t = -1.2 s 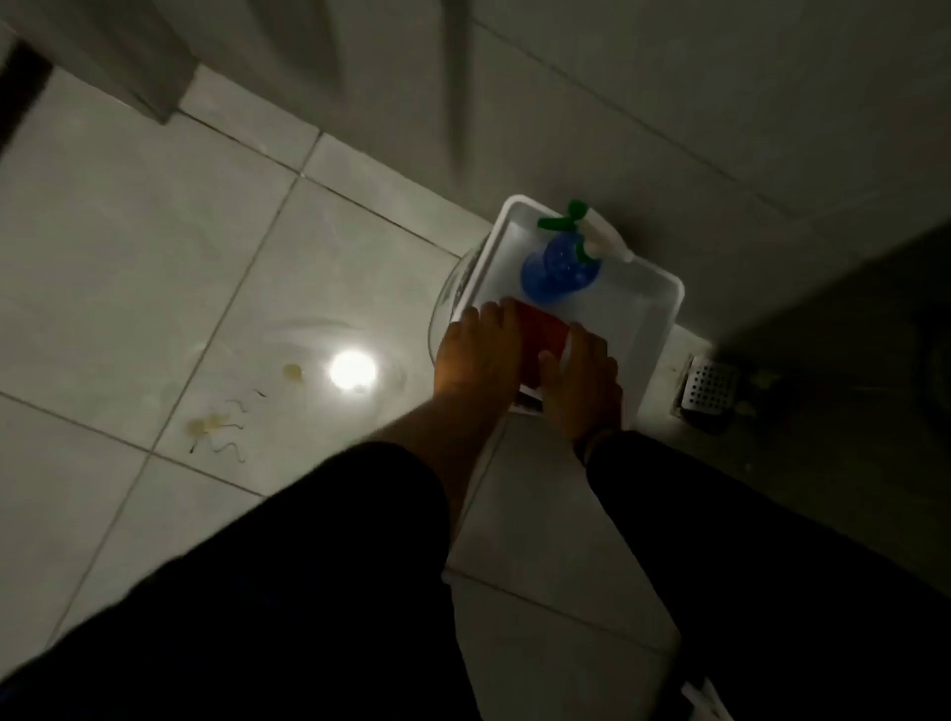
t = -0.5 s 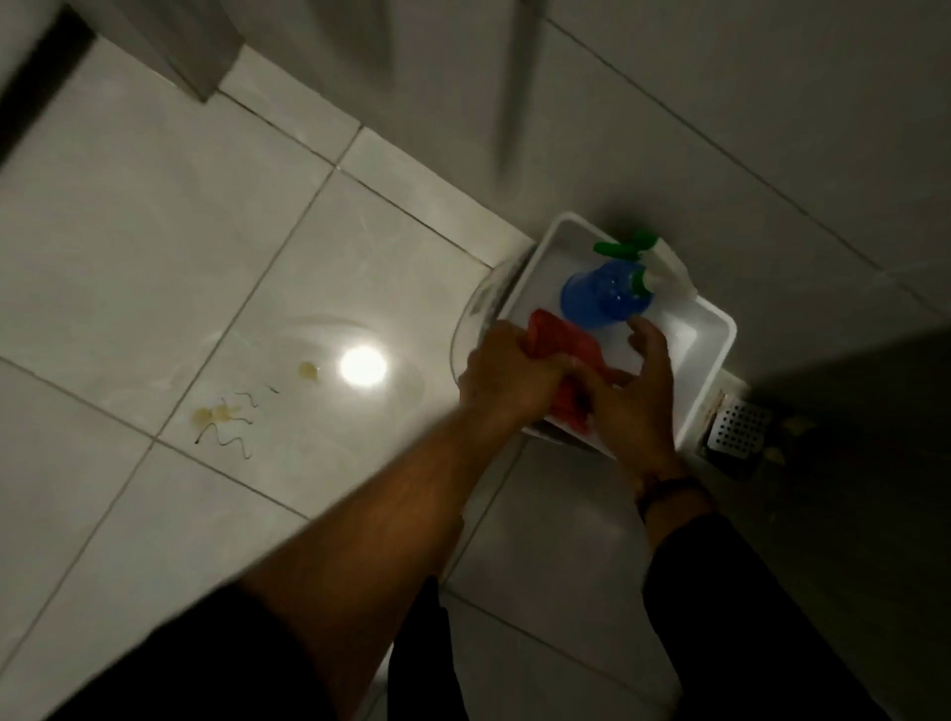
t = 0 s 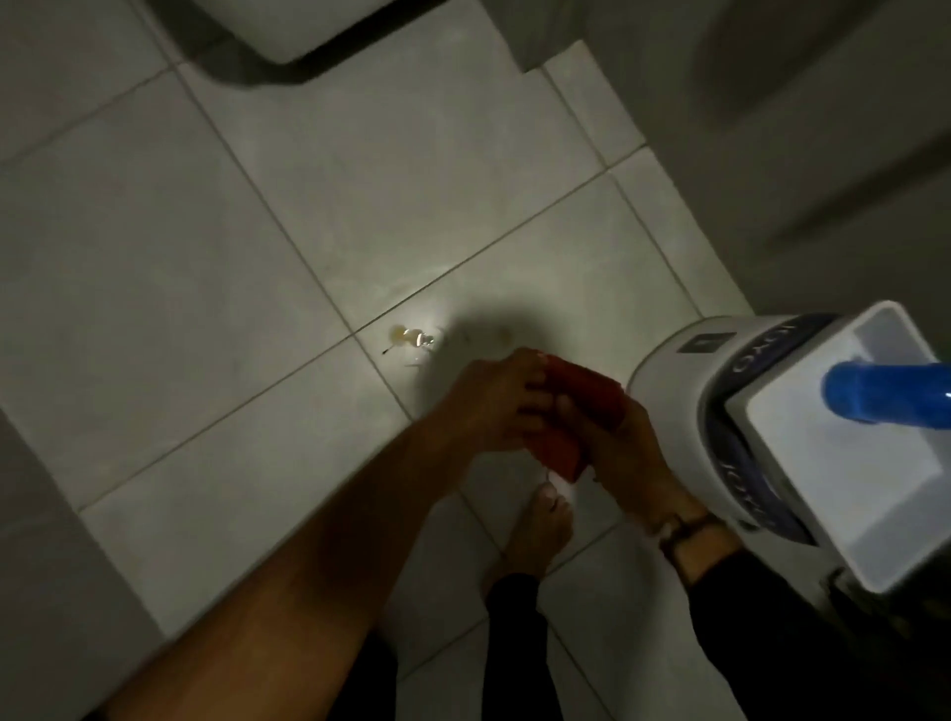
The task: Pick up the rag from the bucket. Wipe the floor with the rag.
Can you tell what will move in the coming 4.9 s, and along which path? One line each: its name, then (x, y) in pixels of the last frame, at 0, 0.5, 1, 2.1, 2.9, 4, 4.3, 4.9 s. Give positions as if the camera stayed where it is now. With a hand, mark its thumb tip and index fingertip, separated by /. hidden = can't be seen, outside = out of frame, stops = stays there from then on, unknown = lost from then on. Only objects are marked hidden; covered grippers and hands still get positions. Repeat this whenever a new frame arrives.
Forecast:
red rag: (572, 413) (434, 294) (401, 380) (486, 364) (472, 269) (379, 352) (451, 365) (469, 326)
left hand: (539, 357)/(553, 384) (349, 380)/(318, 355) stops
right hand: (553, 409)/(548, 366) (428, 324)/(426, 282) (387, 408)/(380, 368) (469, 368)/(483, 330) (443, 279)/(468, 247) (369, 371)/(367, 337) (429, 375)/(439, 342) (451, 357)/(467, 321)

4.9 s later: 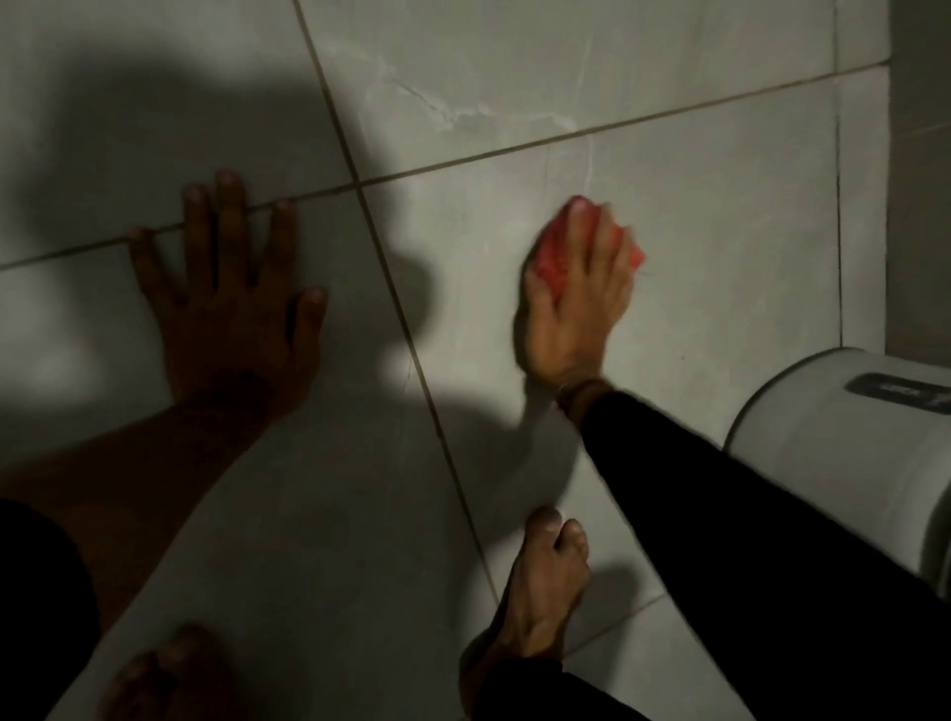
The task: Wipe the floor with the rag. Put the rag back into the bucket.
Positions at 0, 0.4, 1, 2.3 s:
red rag: (584, 253) (671, 178) (625, 496) outside
left hand: (307, 289)/(266, 203) (306, 291)/(267, 206) (516, 407)/(500, 388) outside
right hand: (533, 299)/(576, 241) (611, 177)/(666, 135) (674, 480)/(627, 446) outside

